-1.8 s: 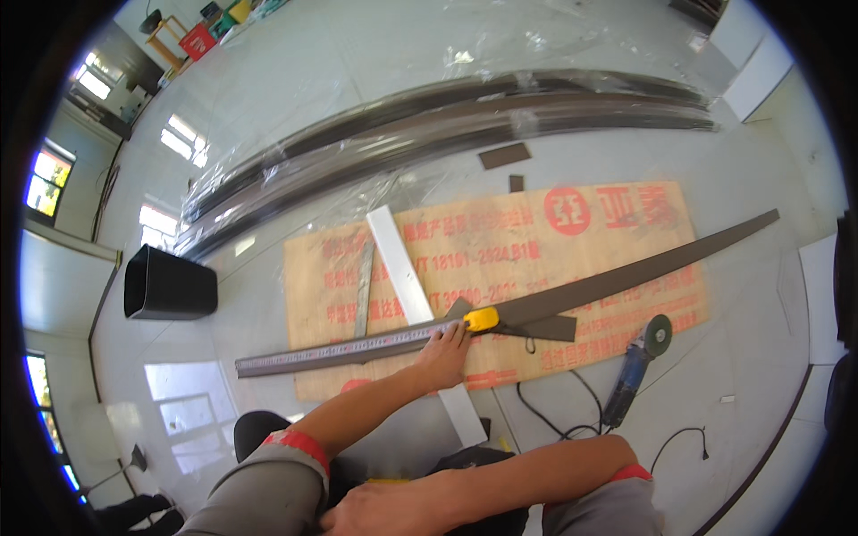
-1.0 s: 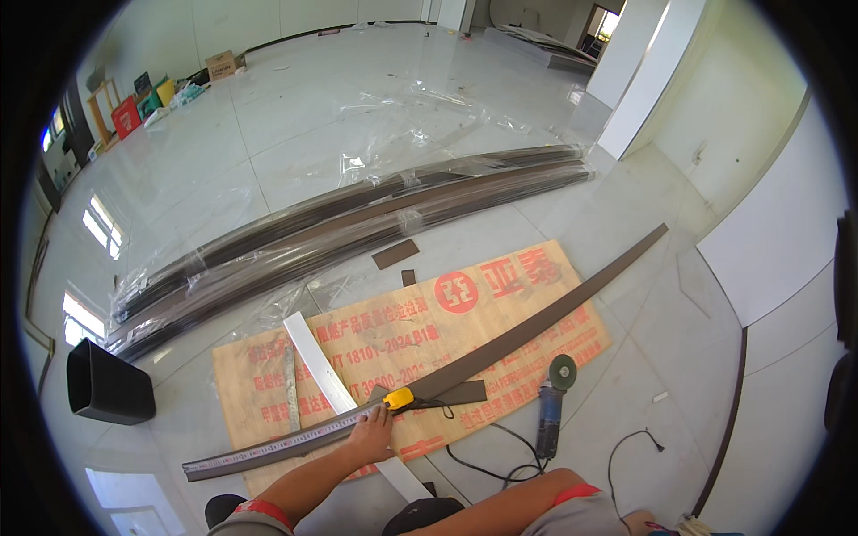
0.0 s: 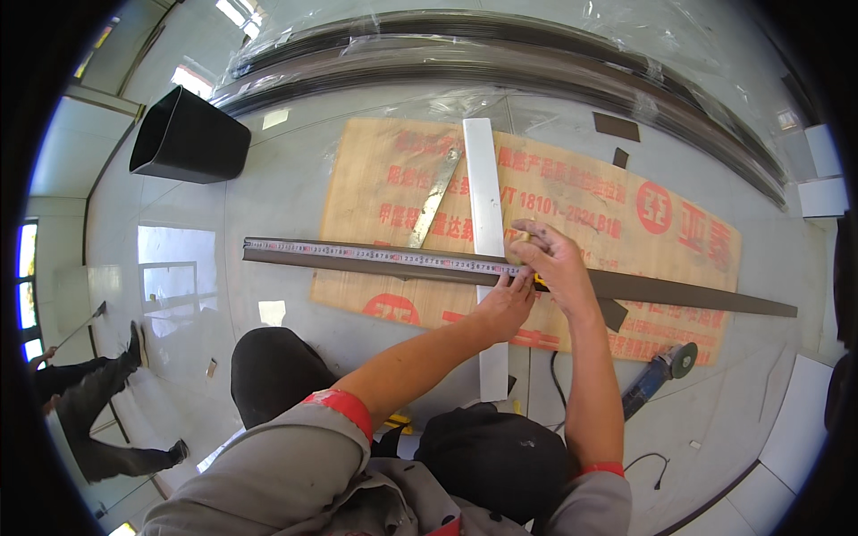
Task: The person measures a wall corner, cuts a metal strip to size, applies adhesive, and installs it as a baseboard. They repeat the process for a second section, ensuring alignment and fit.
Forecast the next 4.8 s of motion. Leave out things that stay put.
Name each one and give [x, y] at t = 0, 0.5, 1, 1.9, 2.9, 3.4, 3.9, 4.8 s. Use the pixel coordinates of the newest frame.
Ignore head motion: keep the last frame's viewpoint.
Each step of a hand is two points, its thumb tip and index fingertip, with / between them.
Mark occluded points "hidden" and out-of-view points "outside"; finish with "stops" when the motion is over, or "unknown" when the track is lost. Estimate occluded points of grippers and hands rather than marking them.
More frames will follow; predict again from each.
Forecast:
yellow tape measure: [539, 279] [558, 273] [556, 273] [556, 272] [541, 275] [462, 302] [430, 375] [421, 360]
pencil: [517, 239] [502, 249] [502, 251] [501, 249] hidden hidden hidden hidden
left hand: [515, 318]/[530, 289] [514, 316]/[528, 289] [514, 314]/[525, 292] [512, 314]/[525, 293] [470, 290]/[484, 262] [388, 294]/[389, 284] [415, 254]/[417, 238] [428, 245]/[411, 234]
right hand: [522, 244]/[520, 223] [495, 249]/[498, 260] [493, 257]/[493, 258] [493, 254]/[493, 256] [539, 283]/[542, 262] [467, 309]/[472, 282] [436, 374]/[444, 356] [484, 362]/[509, 350]

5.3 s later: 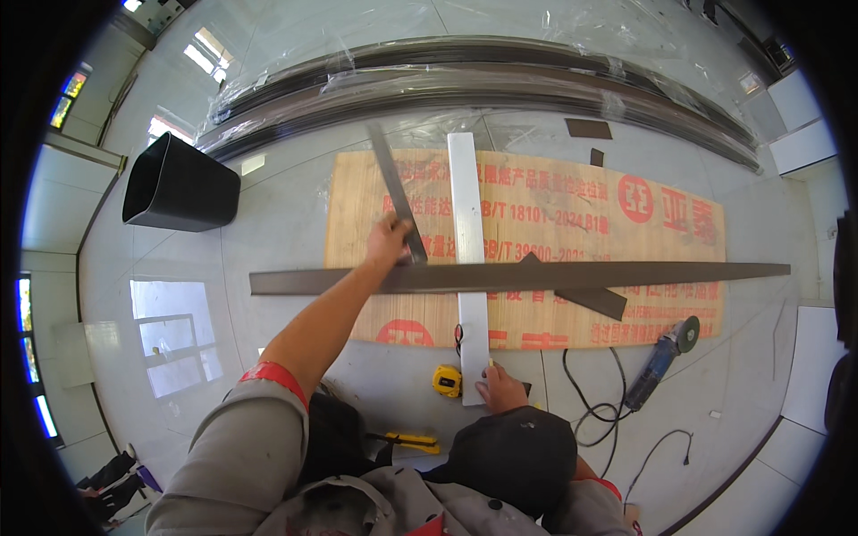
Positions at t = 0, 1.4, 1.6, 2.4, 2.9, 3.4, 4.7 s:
pencil: hidden [518, 332] [523, 319] [507, 264] stops
long brown baseboard strip: [523, 276] [537, 266] stops
steel try square: [397, 198] [481, 231] [480, 231] [464, 237] [461, 233] [479, 233] [476, 226]
white plank: [471, 257] [463, 239] stops
left hand: [409, 222]/[405, 228] [463, 301]/[475, 273] [461, 299]/[472, 279] [448, 304]/[454, 296] [453, 302]/[458, 291] [463, 300]/[475, 281] [462, 295]/[475, 274]
right hand: [477, 386]/[486, 373] [507, 343]/[511, 337] [512, 327]/[517, 320] [509, 279]/[508, 270] stops

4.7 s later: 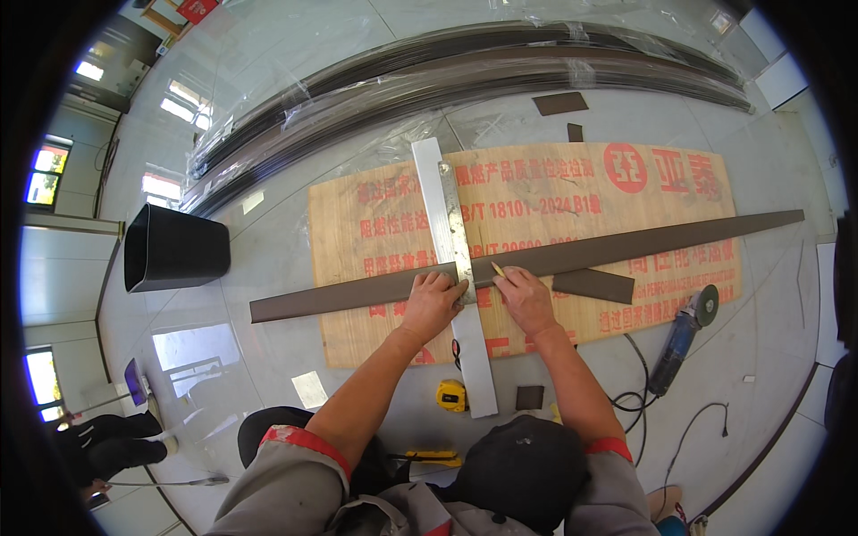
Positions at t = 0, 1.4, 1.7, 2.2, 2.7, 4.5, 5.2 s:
pencil: [499, 271] [501, 268] [489, 266] [486, 280] [489, 304] hidden hidden
steel try square: [457, 234] [460, 231] [460, 230] [461, 230] [461, 228] [382, 237] [351, 235]
left hand: [458, 308]/[466, 285] [457, 300]/[468, 273] [457, 302]/[468, 274] [457, 299]/[468, 273] [457, 298]/[469, 273] [350, 301]/[355, 280] [324, 296]/[326, 265]
right hand: [504, 289]/[499, 280] [488, 276]/[494, 259] [485, 268]/[485, 258] [481, 278]/[480, 268] [484, 305]/[486, 299] [486, 390]/[492, 392] [657, 340]/[664, 339]

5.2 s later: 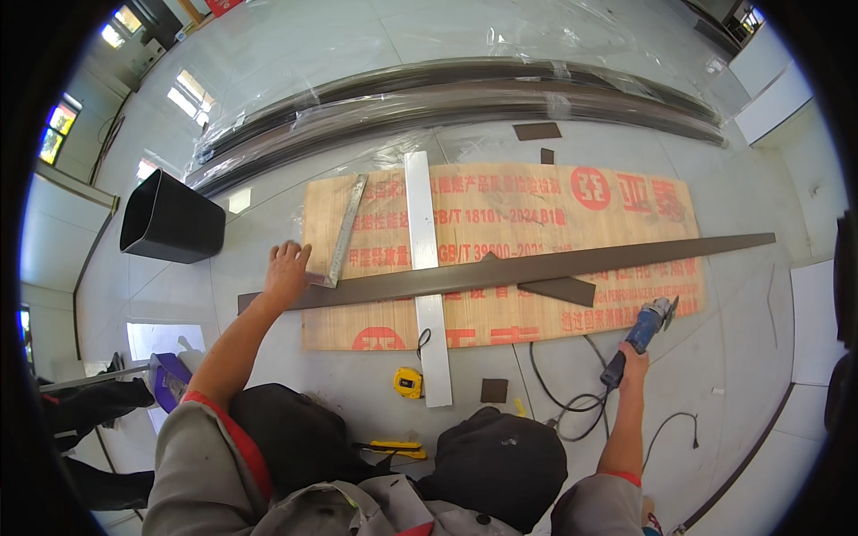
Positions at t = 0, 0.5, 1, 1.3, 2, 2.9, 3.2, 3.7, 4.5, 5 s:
long brown baseboard strip: [496, 272] [496, 272] [496, 272] [516, 271] [494, 277] stops
blue angle grinder: [639, 338] [585, 259] [548, 276] [478, 284] [427, 295] [425, 295] [426, 294] [426, 296] [425, 300] [426, 305]
left hand: [310, 282]/[316, 253] [517, 338]/[548, 294] [466, 349]/[483, 300] [360, 308]/[371, 273] [353, 312]/[362, 281] stops
right hand: [619, 344]/[627, 345] [572, 263]/[560, 262] [532, 287]/[523, 282] [462, 308]/[466, 298] [415, 317]/[421, 312] [411, 315]/[420, 309] [412, 315]/[421, 309] [413, 318]/[420, 312] [413, 322]/[422, 316] [414, 328]/[424, 320]

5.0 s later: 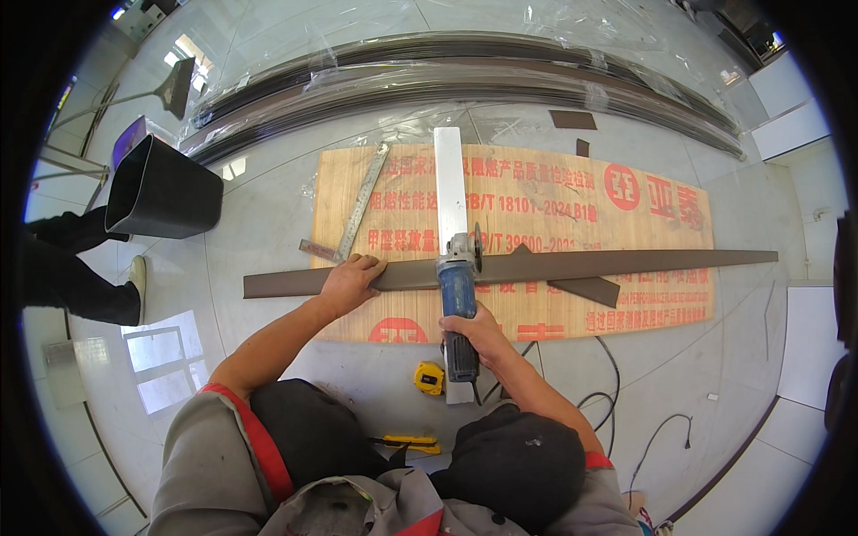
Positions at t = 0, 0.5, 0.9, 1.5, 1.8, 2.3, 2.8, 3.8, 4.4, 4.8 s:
long brown baseboard strip: [520, 267] [522, 266] [522, 265] [523, 266] [534, 265] [639, 266] stops
shorter brown baseboard piece: hidden hidden hidden hidden hidden [382, 283] [382, 283] [442, 280] [404, 284] [244, 318]
blue angle grinder: [459, 297] [458, 303] [459, 309] [460, 312] [483, 306] [582, 291] [618, 321] [652, 298] [667, 297] [660, 310]
left hand: [373, 295]/[384, 263] [374, 295]/[385, 263] [373, 295]/[384, 262] [373, 294]/[384, 262] [374, 292]/[385, 260] [525, 370]/[540, 333] [571, 376]/[608, 362] [473, 252]/[464, 223] [449, 251]/[450, 212] [370, 330]/[385, 278]
right hand: [443, 322]/[451, 312] [444, 327]/[452, 318] [445, 332]/[452, 324] [445, 341]/[452, 331] [468, 336]/[475, 322] [579, 304]/[568, 298] [625, 326]/[605, 321] [642, 297]/[655, 314] [643, 291]/[665, 294] [459, 347]/[457, 323]

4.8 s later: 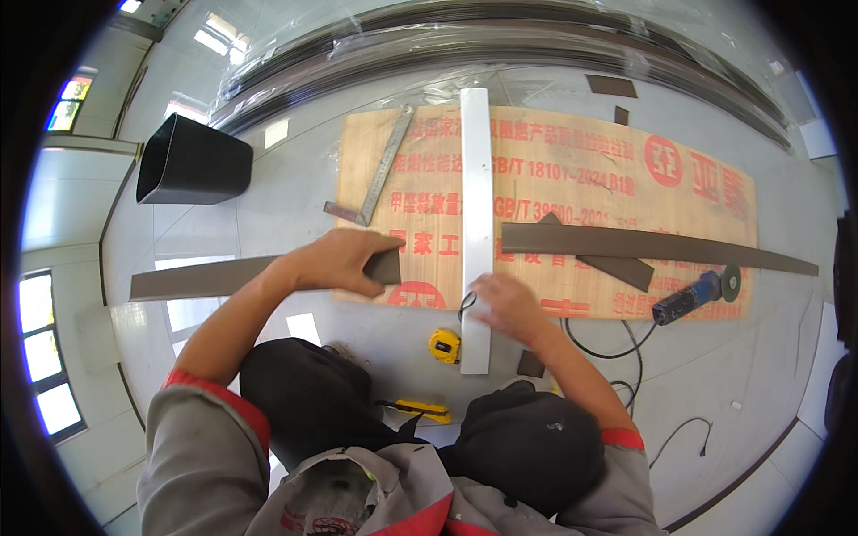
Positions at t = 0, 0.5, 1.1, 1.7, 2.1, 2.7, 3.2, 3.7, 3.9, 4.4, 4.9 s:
yellow tape measure: [445, 346] [434, 328] [434, 528] hidden hidden hidden hidden hidden hidden hidden hidden
shorter brown baseboard piece: [248, 276] [166, 314] [155, 381] [41, 251] hidden hidden hidden hidden hidden hidden hidden
left hand: [379, 292]/[400, 240] [315, 356]/[342, 303] [328, 446]/[350, 403] [92, 438]/[92, 356] unknown
right hand: [478, 316]/[478, 291] [436, 342]/[423, 321] [419, 532]/[424, 501] unknown

